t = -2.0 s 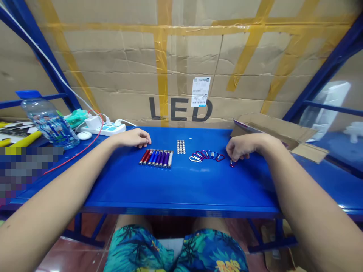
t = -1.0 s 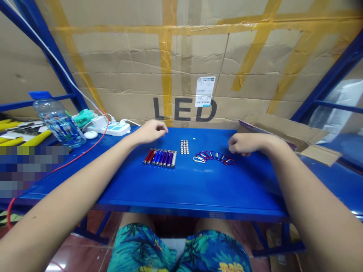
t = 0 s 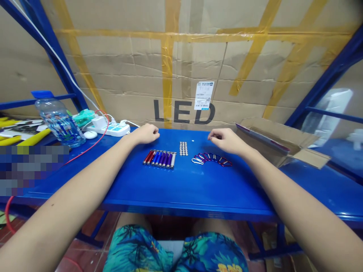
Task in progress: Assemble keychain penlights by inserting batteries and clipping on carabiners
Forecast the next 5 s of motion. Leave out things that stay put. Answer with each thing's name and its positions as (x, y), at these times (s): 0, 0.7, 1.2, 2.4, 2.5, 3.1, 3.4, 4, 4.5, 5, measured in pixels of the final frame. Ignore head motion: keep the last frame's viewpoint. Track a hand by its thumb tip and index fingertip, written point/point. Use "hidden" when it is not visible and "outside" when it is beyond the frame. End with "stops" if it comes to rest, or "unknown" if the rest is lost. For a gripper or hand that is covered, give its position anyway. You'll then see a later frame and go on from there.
silver penlight: (173, 159) (173, 159) (173, 159) (194, 162) (200, 153) (205, 144) (205, 144) (203, 144) (201, 145) (199, 146)
button cell battery: hidden hidden hidden hidden hidden hidden hidden (181, 154) (186, 146) (196, 144)
left hand: (158, 136)/(154, 139) (165, 131)/(167, 133) (173, 151)/(175, 152) (183, 151)/(186, 154) (183, 152)/(187, 156) (184, 153)/(185, 159) (184, 154)/(188, 158) (178, 156)/(179, 157) (183, 151)/(184, 151) (194, 144)/(196, 145)
right hand: (212, 140)/(209, 141) (214, 141)/(210, 142) (192, 154)/(181, 154) (201, 167)/(200, 164) (205, 159)/(204, 155) (209, 149)/(207, 144) (208, 148)/(207, 144) (207, 148)/(201, 146) (206, 150)/(202, 148) (205, 151)/(200, 149)

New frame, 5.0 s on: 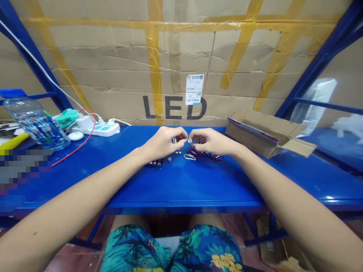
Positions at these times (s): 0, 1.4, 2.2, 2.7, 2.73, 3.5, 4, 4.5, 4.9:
silver penlight: (191, 142) (191, 144) (190, 143) (190, 142) (191, 142) (190, 144) (190, 143) (189, 143) (182, 137)
button cell battery: hidden (178, 152) (185, 138) (188, 141) (188, 141) hidden hidden hidden hidden
button cell battery: hidden hidden (180, 153) (180, 153) (180, 153) (181, 153) (185, 141) (187, 142) hidden
left hand: (184, 140)/(187, 140) (177, 151)/(175, 154) (183, 141)/(183, 141) (185, 142)/(188, 143) (184, 142)/(187, 143) (179, 153)/(181, 156) (183, 142)/(184, 143) (186, 142)/(189, 144) (182, 135)/(181, 135)
right hand: (196, 146)/(191, 144) (196, 147)/(191, 145) (195, 147)/(190, 146) (195, 146)/(191, 145) (195, 146)/(191, 144) (195, 147)/(191, 146) (195, 147)/(190, 146) (192, 147)/(190, 145) (182, 139)/(181, 140)

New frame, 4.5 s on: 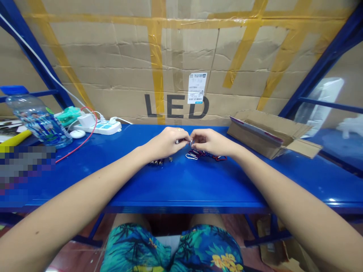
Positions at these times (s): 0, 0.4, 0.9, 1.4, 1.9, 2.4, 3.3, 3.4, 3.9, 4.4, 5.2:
silver penlight: (191, 143) (183, 136) (169, 118) (182, 133) (181, 139) (184, 141) (185, 142) (185, 141) (184, 141) (184, 137) (179, 132)
silver penlight end cap with ring: (171, 159) (171, 159) (170, 160) (193, 130) (190, 138) (190, 142) (191, 143) (191, 142) (190, 141) (190, 137) (185, 136)
silver carabiner: (192, 156) (192, 156) (192, 156) (192, 156) (192, 156) (192, 156) (192, 156) (192, 156) (192, 156) (192, 156) (189, 142)
left hand: (188, 141)/(191, 144) (183, 134)/(183, 134) (170, 116)/(175, 114) (186, 135)/(189, 133) (189, 138)/(186, 142) (189, 141)/(185, 148) (187, 140)/(187, 143) (188, 141)/(188, 143) (188, 140)/(185, 150) (186, 137)/(186, 141) (184, 135)/(185, 134)
right hand: (194, 146)/(192, 145) (184, 138)/(183, 139) (170, 160)/(170, 163) (192, 130)/(194, 132) (190, 138)/(192, 141) (190, 142)/(196, 151) (191, 143)/(200, 150) (190, 143)/(198, 150) (192, 141)/(196, 148) (188, 136)/(195, 144) (188, 144)/(190, 146)

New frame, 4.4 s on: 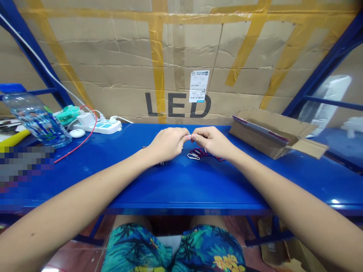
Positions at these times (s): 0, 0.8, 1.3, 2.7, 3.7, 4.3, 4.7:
silver penlight: (186, 137) (181, 131) (184, 132) (185, 133) (184, 133) (185, 135) (182, 127)
silver penlight end cap with ring: (192, 137) (187, 135) (191, 134) (191, 134) (190, 133) (191, 135) (191, 129)
silver carabiner: (193, 156) (191, 142) (197, 134) (199, 135) (198, 132) (198, 133) (199, 130)
left hand: (188, 136)/(188, 140) (186, 135)/(186, 133) (192, 135)/(189, 138) (187, 134)/(189, 132) (183, 134)/(188, 133) (182, 138)/(194, 135) (180, 129)/(181, 127)
right hand: (190, 135)/(197, 144) (190, 143)/(192, 146) (195, 133)/(199, 135) (200, 137)/(203, 137) (195, 131)/(196, 134) (195, 131)/(196, 134) (199, 130)/(199, 131)

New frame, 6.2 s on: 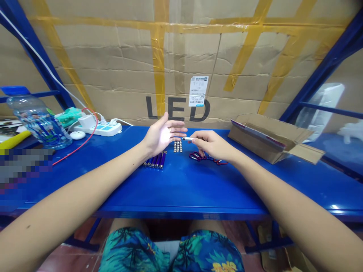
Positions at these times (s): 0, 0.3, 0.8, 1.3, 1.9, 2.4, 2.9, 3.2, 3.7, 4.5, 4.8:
silver penlight: (191, 139) (191, 137) (191, 138) (190, 139) (192, 138) (193, 137) (194, 136) (193, 136) (181, 131) (179, 138) (178, 138)
left hand: (169, 111)/(188, 124) (168, 110)/(186, 123) (168, 110)/(184, 124) (167, 110)/(183, 124) (167, 109)/(184, 124) (168, 109)/(184, 125) (168, 109)/(185, 124) (168, 109)/(184, 124) (181, 129)/(180, 131) (174, 137)/(176, 137) (174, 137)/(175, 138)
right hand: (190, 140)/(193, 146) (191, 137)/(188, 142) (190, 140)/(185, 143) (190, 141)/(185, 143) (190, 140)/(185, 142) (192, 138)/(189, 141) (194, 137)/(189, 140) (193, 138)/(189, 141) (181, 134)/(181, 133) (186, 137)/(182, 138) (185, 138)/(182, 138)

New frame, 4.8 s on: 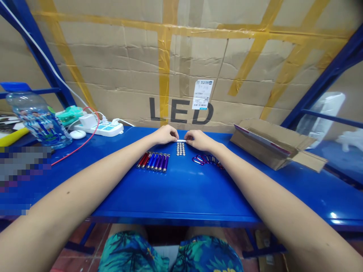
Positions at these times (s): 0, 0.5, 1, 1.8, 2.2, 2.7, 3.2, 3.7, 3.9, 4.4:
purple penlight: (166, 162) (166, 162) (166, 161) (171, 155) (196, 147) (198, 145) (196, 146) (193, 152) (191, 155) (189, 156)
button cell battery: hidden hidden hidden hidden hidden hidden hidden (179, 156) (179, 156) (183, 147)
left hand: (177, 140)/(178, 140) (176, 139)/(178, 140) (169, 151)/(169, 151) (169, 155)/(171, 156) (175, 157)/(175, 158) (181, 152)/(184, 158) (180, 153)/(181, 160) (176, 155)/(176, 158) (177, 156)/(174, 159) (180, 150)/(179, 151)
right hand: (188, 141)/(185, 141) (188, 141)/(185, 140) (171, 161)/(162, 166) (170, 165)/(174, 164) (199, 152)/(190, 143) (198, 146)/(195, 143) (196, 148)/(194, 146) (193, 154)/(191, 153) (192, 159)/(190, 160) (191, 161)/(187, 161)

